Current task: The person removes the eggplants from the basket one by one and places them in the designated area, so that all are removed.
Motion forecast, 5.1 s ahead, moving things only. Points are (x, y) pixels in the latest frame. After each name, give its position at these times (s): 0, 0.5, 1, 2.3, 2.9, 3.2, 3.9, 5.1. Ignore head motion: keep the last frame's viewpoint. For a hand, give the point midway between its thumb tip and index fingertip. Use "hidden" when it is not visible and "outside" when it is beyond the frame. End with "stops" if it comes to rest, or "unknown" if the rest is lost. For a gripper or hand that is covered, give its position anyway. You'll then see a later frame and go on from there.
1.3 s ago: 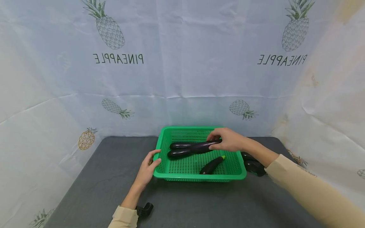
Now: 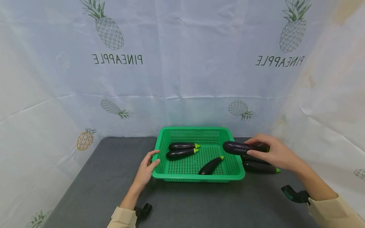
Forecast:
dark purple eggplant: (245, 149) (259, 155) (264, 162) (265, 176) (266, 178) (283, 176) stops
right hand: (248, 150) (262, 155) (270, 161) (266, 177) (266, 179) (265, 174) (249, 164) (237, 162)

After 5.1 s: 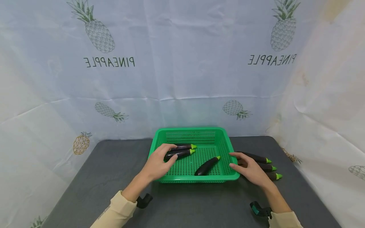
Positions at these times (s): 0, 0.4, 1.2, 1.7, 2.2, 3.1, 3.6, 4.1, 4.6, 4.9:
dark purple eggplant: (207, 166) (207, 166) (207, 166) (207, 165) (208, 166) (204, 162) (200, 158) (191, 153) (180, 152) (169, 150)
left hand: (177, 153) (190, 153) (205, 161) (208, 166) (209, 170) (204, 162) (199, 157) (189, 150) (176, 149) (166, 148)

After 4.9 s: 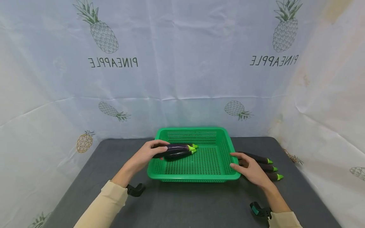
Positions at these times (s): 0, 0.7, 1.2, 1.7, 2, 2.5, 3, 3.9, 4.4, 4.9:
dark purple eggplant: (171, 149) (151, 145) (141, 145) (131, 147) (132, 151) (136, 157) (137, 160) stops
left hand: (167, 147) (146, 144) (135, 141) (125, 144) (127, 149) (133, 158) (135, 162) (135, 154) (142, 145) (154, 139)

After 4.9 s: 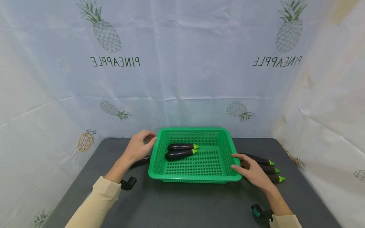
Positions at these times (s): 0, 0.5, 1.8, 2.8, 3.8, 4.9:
left hand: (155, 139) (168, 132) (189, 136) (186, 144) (188, 152) (188, 144)

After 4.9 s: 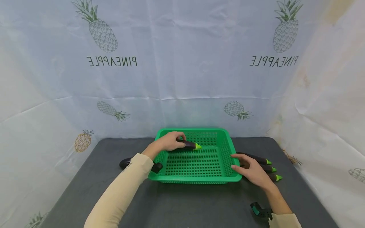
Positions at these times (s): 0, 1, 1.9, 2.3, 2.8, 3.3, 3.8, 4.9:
dark purple eggplant: (184, 145) (169, 144) (146, 144) (137, 145) (133, 152) (134, 161) (136, 167) (136, 170)
left hand: (186, 144) (168, 145) (143, 145) (133, 146) (129, 154) (131, 164) (136, 168) (136, 152)

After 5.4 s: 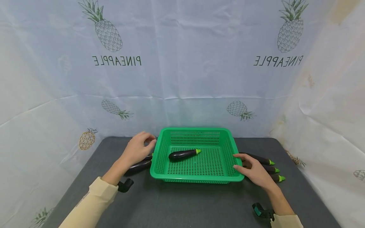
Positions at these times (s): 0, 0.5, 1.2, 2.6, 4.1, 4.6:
dark purple eggplant: (184, 155) (184, 155) (184, 155) (184, 155) (188, 148) (187, 145)
left hand: (154, 142) (169, 136) (188, 131) (191, 144) (193, 147) (191, 144)

